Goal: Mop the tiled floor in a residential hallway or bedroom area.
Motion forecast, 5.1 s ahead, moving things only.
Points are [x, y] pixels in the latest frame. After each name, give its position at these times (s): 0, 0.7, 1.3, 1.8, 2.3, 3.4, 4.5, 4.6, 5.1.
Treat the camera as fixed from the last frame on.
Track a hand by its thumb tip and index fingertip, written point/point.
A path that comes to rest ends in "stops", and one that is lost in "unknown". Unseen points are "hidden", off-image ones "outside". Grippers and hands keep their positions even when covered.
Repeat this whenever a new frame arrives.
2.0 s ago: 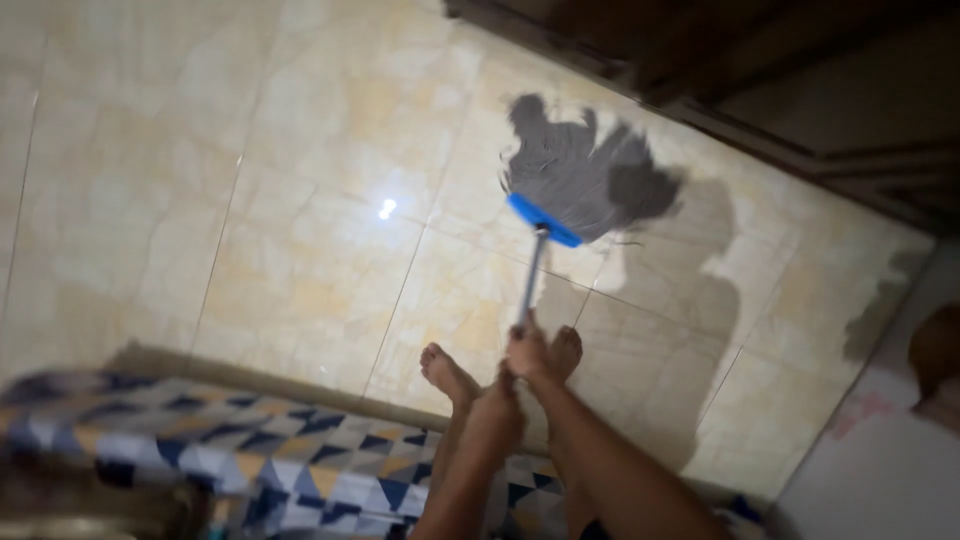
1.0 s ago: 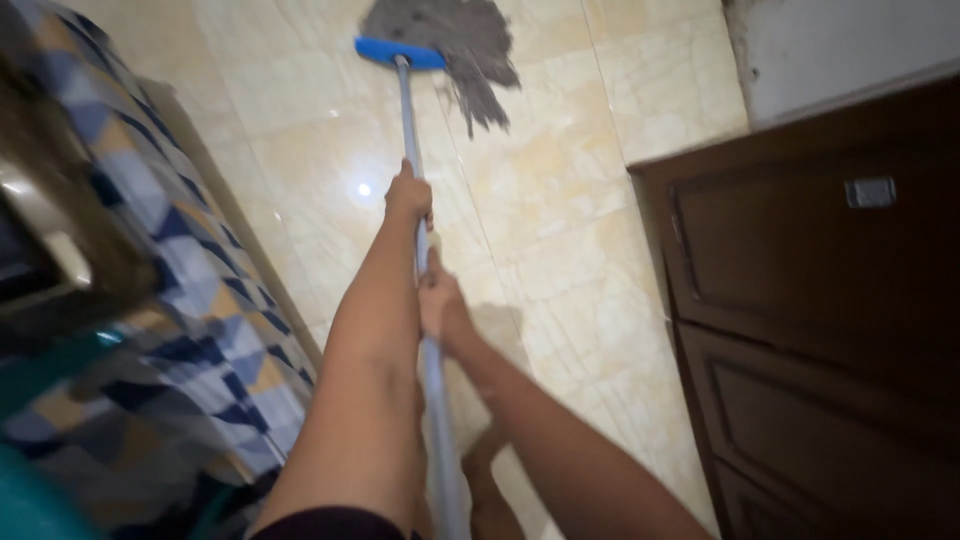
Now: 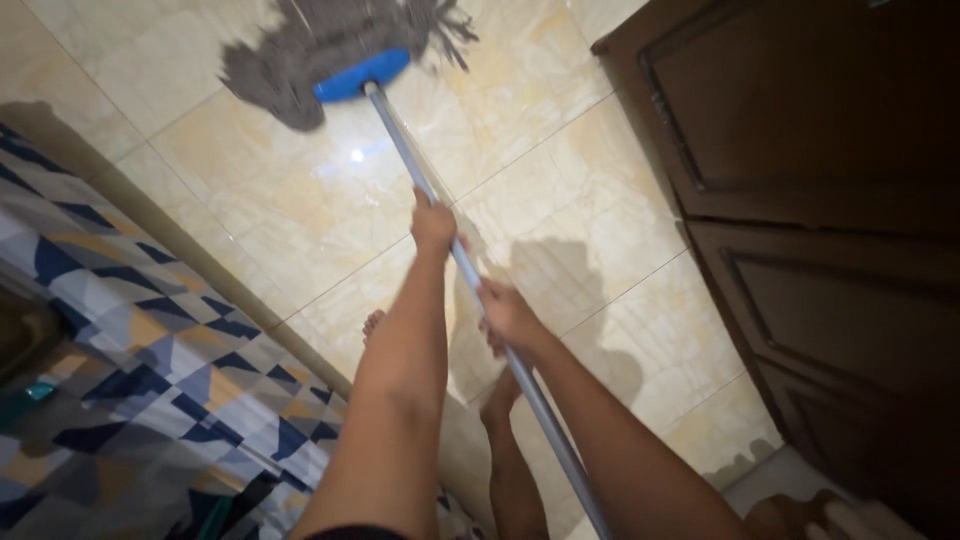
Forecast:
string mop with blue head and grey handle: [369, 85] [408, 150] [301, 229] [194, 121] [133, 32] outside outside outside outside
left hand: [438, 202]/[411, 184] [497, 256]/[464, 236] [411, 303]/[378, 294] [321, 208]/[285, 200] [262, 154]/[229, 142] outside outside outside outside
right hand: [480, 285]/[474, 280] [503, 294]/[503, 304] [436, 349]/[431, 346] [312, 245]/[323, 259] [265, 190]/[274, 204] outside/[153, 16] outside outside outside

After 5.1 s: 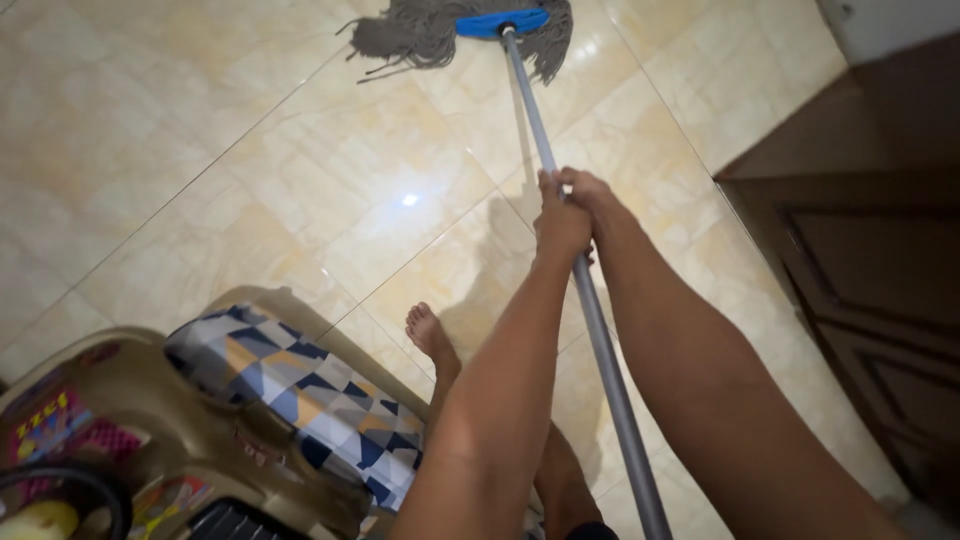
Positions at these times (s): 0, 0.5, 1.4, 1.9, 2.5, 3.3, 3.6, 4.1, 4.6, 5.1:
string mop with blue head and grey handle: [507, 30] [641, 55] [470, 187] [503, 124] [448, 161] [514, 173] [613, 123] [672, 111] outside outside
left hand: [578, 202]/[538, 168] [645, 175]/[610, 140] [363, 419]/[365, 356] [453, 258]/[446, 229] [429, 322]/[406, 287] [481, 347]/[456, 296] [572, 258]/[557, 238] [626, 276]/[611, 238] [522, 131]/[506, 62] outside
right hand: [553, 172]/[552, 175] [637, 140]/[617, 147] [383, 328]/[412, 301] [452, 223]/[453, 216] [416, 275]/[425, 257] [455, 286]/[457, 274] [559, 220]/[555, 216] [599, 223]/[605, 210] [534, 49]/[523, 53] outside

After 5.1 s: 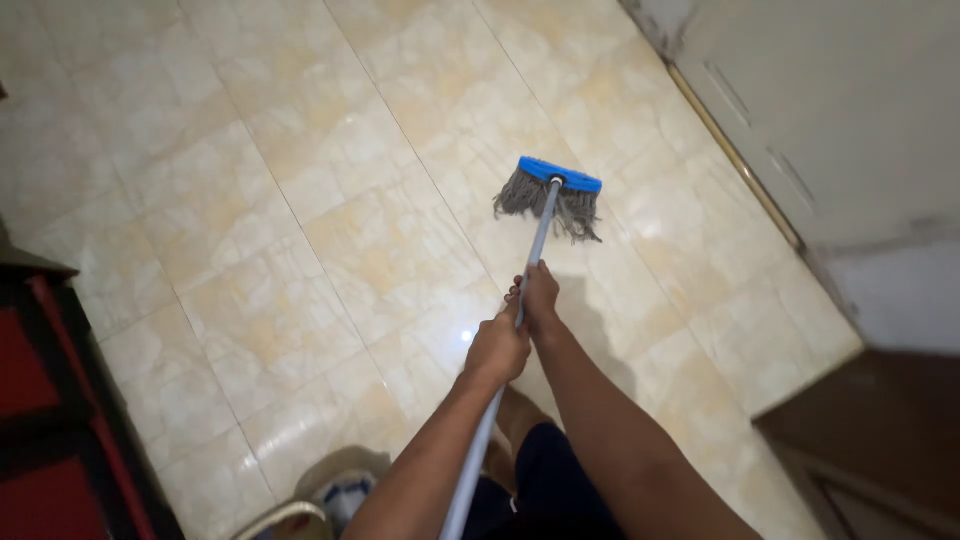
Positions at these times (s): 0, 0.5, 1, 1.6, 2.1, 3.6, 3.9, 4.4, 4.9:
string mop with blue head and grey handle: [557, 181] [489, 32] outside outside outside outside outside outside outside
left hand: [524, 327]/[516, 292] [452, 99]/[441, 102] outside/[414, 5] outside outside outside outside outside outside
right hand: [533, 265]/[528, 263] [475, 122]/[476, 122] outside outside outside outside outside outside outside

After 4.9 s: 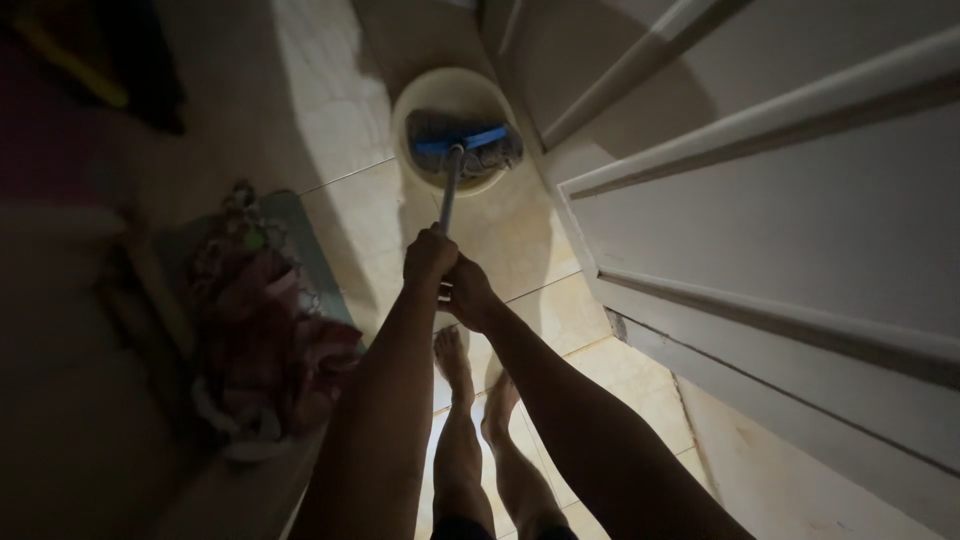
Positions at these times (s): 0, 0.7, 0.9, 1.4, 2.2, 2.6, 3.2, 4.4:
string mop with blue head and grey handle: [458, 147] [439, 59] [438, 95] [457, 115] [452, 103] [459, 103] [477, 101] [444, 339]
left hand: [444, 239]/[442, 233] [412, 207]/[402, 185] [408, 252]/[394, 226] [442, 209]/[437, 196] [436, 218]/[428, 186] [446, 211]/[434, 185] [487, 305]/[467, 252] outside/[457, 502]
right hand: [442, 258]/[427, 252] [409, 255]/[400, 227] [404, 306]/[390, 287] [436, 254]/[429, 255] [434, 265]/[427, 242] [444, 254]/[439, 230] [475, 202]/[464, 190] [460, 403]/[452, 397]

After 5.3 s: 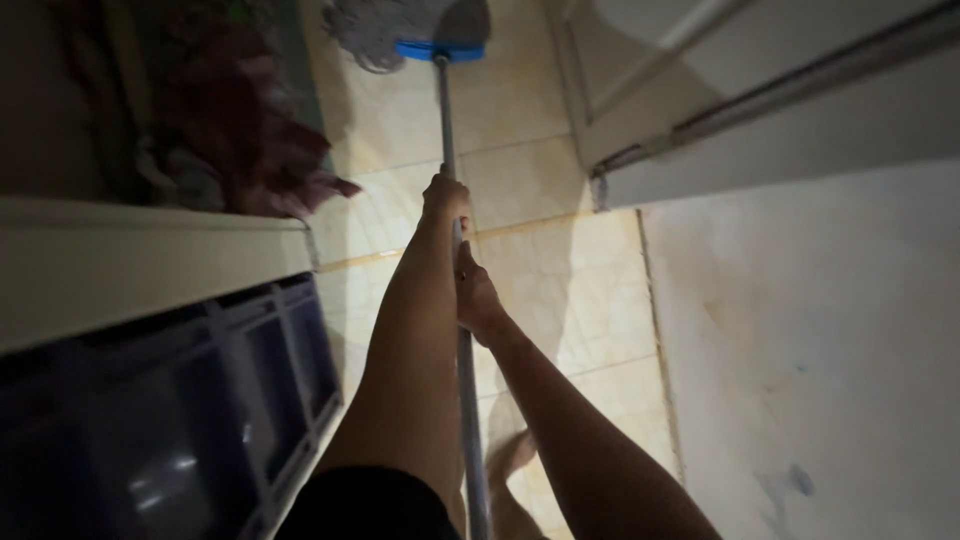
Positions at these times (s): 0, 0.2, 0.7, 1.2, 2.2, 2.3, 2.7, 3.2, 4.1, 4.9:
string mop with blue head and grey handle: [441, 58] [446, 97] [465, 225] [430, 159] [364, 232] [371, 204] [411, 219] [421, 173] [446, 140] [522, 208]
left hand: [460, 205]/[461, 201] [489, 234]/[462, 205] [503, 346]/[490, 330] [478, 288]/[451, 259] [430, 361]/[398, 333] [428, 328]/[397, 301] [470, 360]/[470, 351] [458, 296]/[460, 280] [484, 305]/[452, 273] [529, 328]/[510, 299]
right hand: [429, 278]/[453, 239] [498, 330]/[511, 290] [544, 471]/[542, 428] [495, 373]/[501, 336] [435, 459]/[440, 408] [429, 423]/[444, 380] [476, 453]/[487, 413] [470, 366]/[479, 331] [479, 348]/[495, 319] [548, 411]/[554, 374]

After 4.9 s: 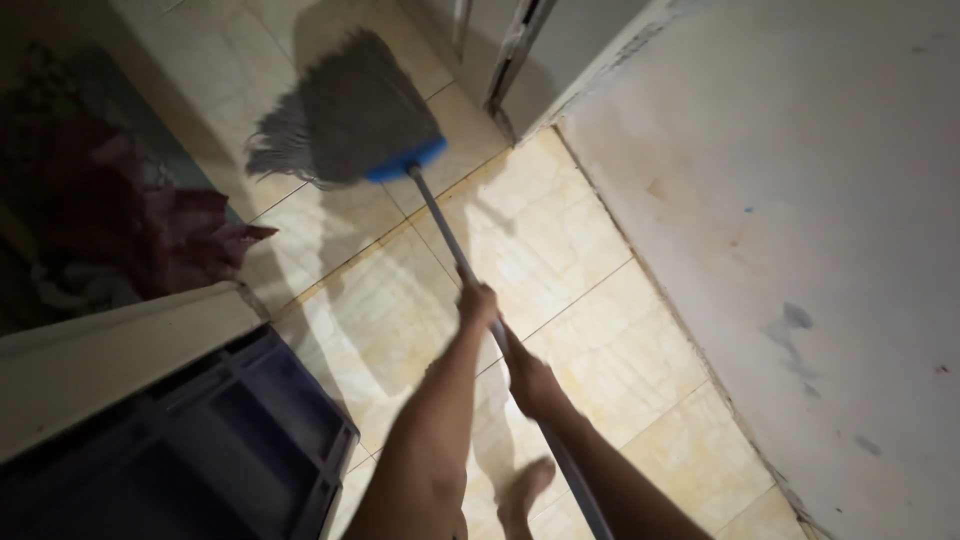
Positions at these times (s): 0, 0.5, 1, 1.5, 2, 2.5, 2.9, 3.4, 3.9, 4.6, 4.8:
string mop with blue head and grey handle: [413, 168] [485, 188] [548, 351] [540, 271] [534, 344] [563, 335] [614, 316] [639, 271] [701, 376] outside outside
left hand: [482, 283]/[455, 263] [521, 276]/[501, 255] [586, 447]/[559, 419] [562, 344]/[547, 335] [580, 416]/[556, 390] [601, 364]/[587, 341] [627, 342]/[619, 323] [660, 344]/[654, 318] [678, 400]/[673, 372] [656, 493]/[654, 467] [630, 516]/[624, 488]
right hand: [511, 354]/[504, 317] [557, 354]/[551, 330] outside/[625, 524] [602, 445]/[599, 410] [630, 511]/[624, 481] outside outside [729, 529]/[718, 495] outside outside outside

